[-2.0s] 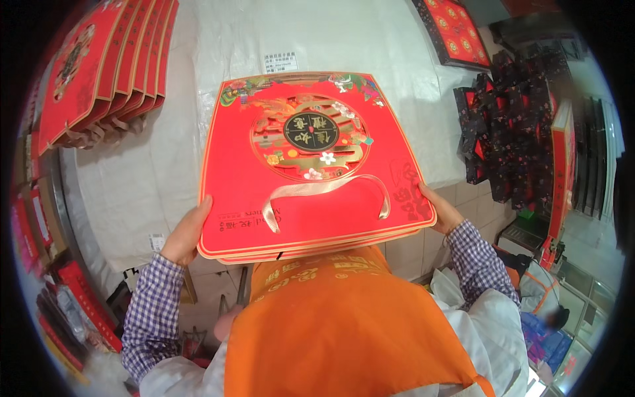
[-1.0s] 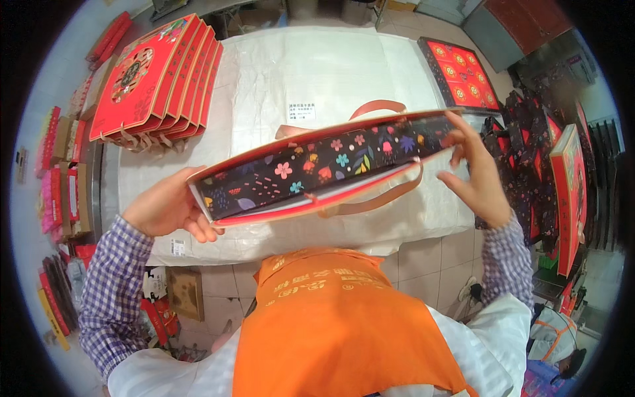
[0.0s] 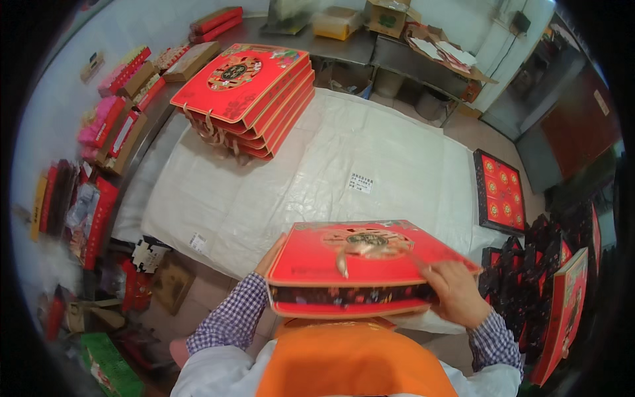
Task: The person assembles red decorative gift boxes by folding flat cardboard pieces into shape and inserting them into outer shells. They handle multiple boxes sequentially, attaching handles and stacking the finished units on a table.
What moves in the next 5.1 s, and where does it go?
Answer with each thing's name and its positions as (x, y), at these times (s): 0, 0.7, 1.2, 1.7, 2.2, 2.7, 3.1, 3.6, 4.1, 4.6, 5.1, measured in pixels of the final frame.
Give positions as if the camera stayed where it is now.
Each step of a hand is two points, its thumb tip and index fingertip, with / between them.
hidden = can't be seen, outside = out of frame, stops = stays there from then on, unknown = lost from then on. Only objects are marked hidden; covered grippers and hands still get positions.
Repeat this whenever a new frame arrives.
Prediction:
red gift box with ribbon handles: (362, 264) (361, 251) (247, 97) (209, 63) (212, 62) (279, 72) stops
red gift box sleeve with ribbon handles: (564, 313) (564, 313) (564, 313) (564, 313) (564, 313) (564, 313) (564, 313) (564, 313) (554, 324) (553, 332) (539, 309)
left hand: (284, 235)/(304, 239) (300, 237)/(306, 232) (167, 115)/(186, 111) (156, 92)/(170, 92) (162, 93)/(173, 93) (188, 164)/(195, 167) (289, 203)/(295, 206) (513, 301)/(509, 296) (556, 264)/(547, 247) (549, 270)/(547, 263) (446, 223)/(452, 211)
right hand: (430, 301)/(425, 273) (436, 285)/(429, 275) (343, 148)/(351, 136) (267, 79)/(285, 75) (253, 85)/(270, 80) (305, 223)/(316, 223) (328, 306)/(336, 302) (359, 394)/(363, 391) outside (533, 385)/(535, 379) (471, 360)/(484, 345)

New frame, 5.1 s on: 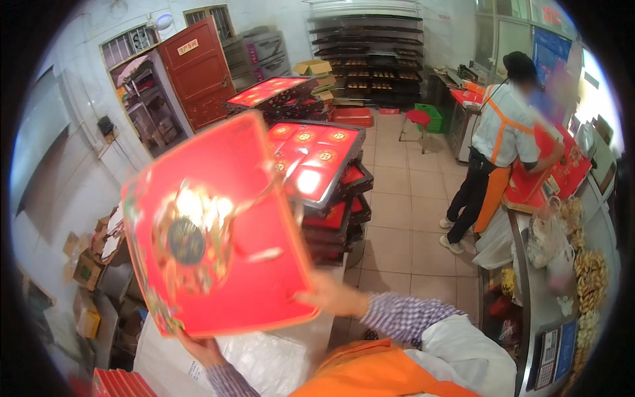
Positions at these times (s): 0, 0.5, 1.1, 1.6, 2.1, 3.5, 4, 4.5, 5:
red gift box sleeve with ribbon handles: (216, 233) (224, 348) (213, 340) (213, 340) (213, 340) (210, 320) (215, 319) (221, 307) (222, 299)
black floral tray of red boxes: (310, 161) (310, 161) (291, 167) (299, 216) (311, 282) (346, 305) (335, 301) stops
left hand: (179, 324)/(179, 311) (215, 383)/(222, 377) (244, 276)/(241, 270) (253, 260)/(243, 253) (245, 334)/(236, 317) (234, 334)/(230, 334) (240, 332)/(239, 331) (248, 334)/(244, 328) (256, 324)/(254, 322)
right hand: (294, 298)/(282, 280) (328, 238)/(333, 228) (316, 197)/(313, 202) (335, 292)/(331, 293) (380, 258)/(371, 258) (409, 297)/(407, 294) (399, 294)/(394, 295) (397, 296)/(396, 292) (395, 297)/(394, 290)

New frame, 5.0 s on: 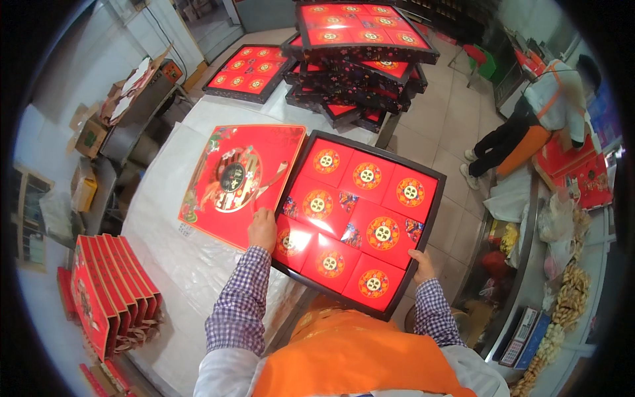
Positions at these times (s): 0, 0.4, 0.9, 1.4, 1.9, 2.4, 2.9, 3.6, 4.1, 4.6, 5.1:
red gift box sleeve with ribbon handles: (241, 181) (255, 186) (249, 187) (246, 183) (242, 185) (257, 190) (289, 213) (233, 198) (237, 203) (234, 209) (205, 223)
black floral tray of red boxes: (352, 220) (352, 225) (325, 230) (310, 231) (306, 231) (316, 236) (339, 262) (249, 222) (215, 172) (217, 189) (179, 202)
left hand: (271, 219)/(270, 216) (283, 238)/(283, 230) (307, 249)/(303, 240) (226, 234)/(231, 243) (228, 235)/(236, 243) (236, 246)/(240, 249) (268, 272)/(270, 278) (150, 270)/(186, 271) (164, 260)/(152, 257) (213, 218)/(209, 215) (107, 209)/(125, 206)
right hand: (410, 251)/(410, 240) (407, 247)/(408, 237) (358, 252)/(355, 252) (337, 179)/(337, 178) (292, 143)/(302, 150) (321, 153)/(327, 159) (364, 192)/(367, 197) (341, 82)/(323, 114) (308, 111)/(288, 88) (220, 157)/(239, 158) (134, 135)/(158, 137)

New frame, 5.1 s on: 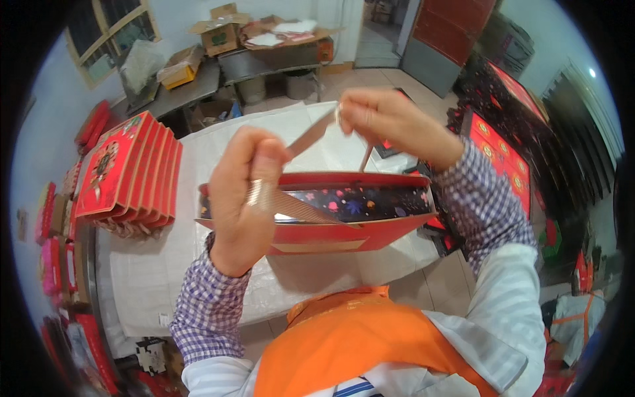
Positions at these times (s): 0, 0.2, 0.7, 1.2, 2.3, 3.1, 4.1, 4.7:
red gift box sleeve with ribbon handles: (322, 230) (308, 250) (287, 223) (235, 219) (243, 231) (115, 179) (101, 165) (99, 170)
black floral tray of red boxes: (337, 203) (216, 223) (252, 202) (214, 248) (216, 276) hidden hidden hidden
left hand: (271, 142)/(282, 155) (291, 158)/(296, 144) (281, 253)/(281, 245) (213, 232)/(225, 213) (214, 273)/(219, 266) (94, 221)/(98, 211) (82, 202)/(89, 198) (81, 205)/(90, 205)
right hand: (342, 111)/(348, 131) (307, 229)/(295, 233) (274, 112)/(272, 132) (239, 311)/(235, 306) (307, 240)/(302, 239) (151, 165)/(154, 160) (121, 156)/(139, 150) (119, 163)/(138, 153)

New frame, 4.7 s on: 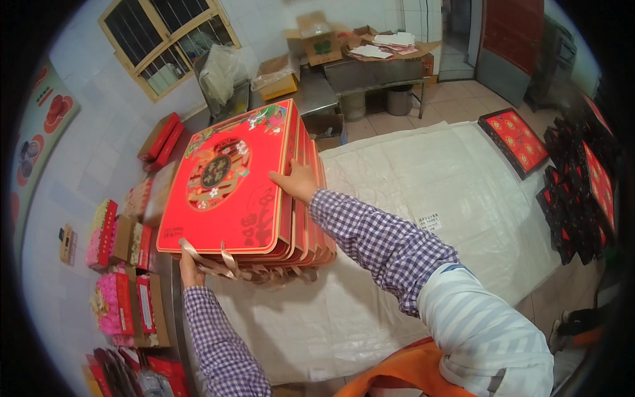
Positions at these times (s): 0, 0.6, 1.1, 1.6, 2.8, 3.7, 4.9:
red gift box sleeve with ribbon handles: (228, 184) (227, 161) stops
left hand: (180, 238)/(193, 238) (317, 313)/(304, 303) (516, 274)/(511, 267) (524, 304)/(518, 304) (555, 327)/(551, 330) (576, 326)/(572, 329) (573, 324)/(570, 327)
right hand: (270, 175)/(294, 163) (443, 317)/(446, 308) (529, 316)/(529, 312) (532, 346)/(531, 345) (542, 367)/(541, 365) unknown

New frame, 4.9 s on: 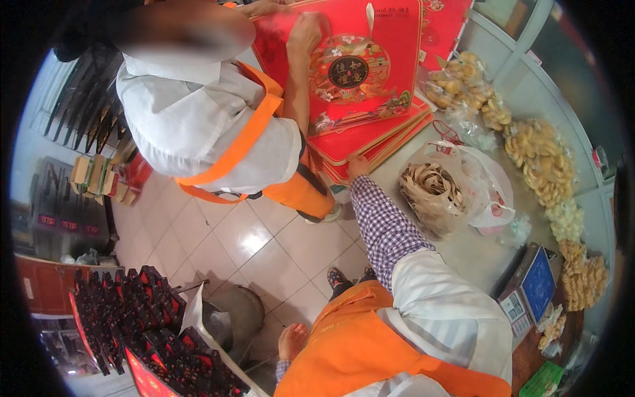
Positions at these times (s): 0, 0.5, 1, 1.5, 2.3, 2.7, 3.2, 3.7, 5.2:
flat red cardboard box blank: (365, 137) (355, 123) (363, 106) (477, 219) outside outside outside outside outside
left hand: (290, 329)/(296, 328) (302, 342)/(305, 340) (329, 342)/(332, 338) (336, 349)/(348, 341) outside outside outside outside outside
right hand: (343, 156)/(346, 158) (340, 140)/(339, 143) (385, 123)/(385, 121) (531, 225)/(522, 201) outside outside outside outside/(280, 396) outside

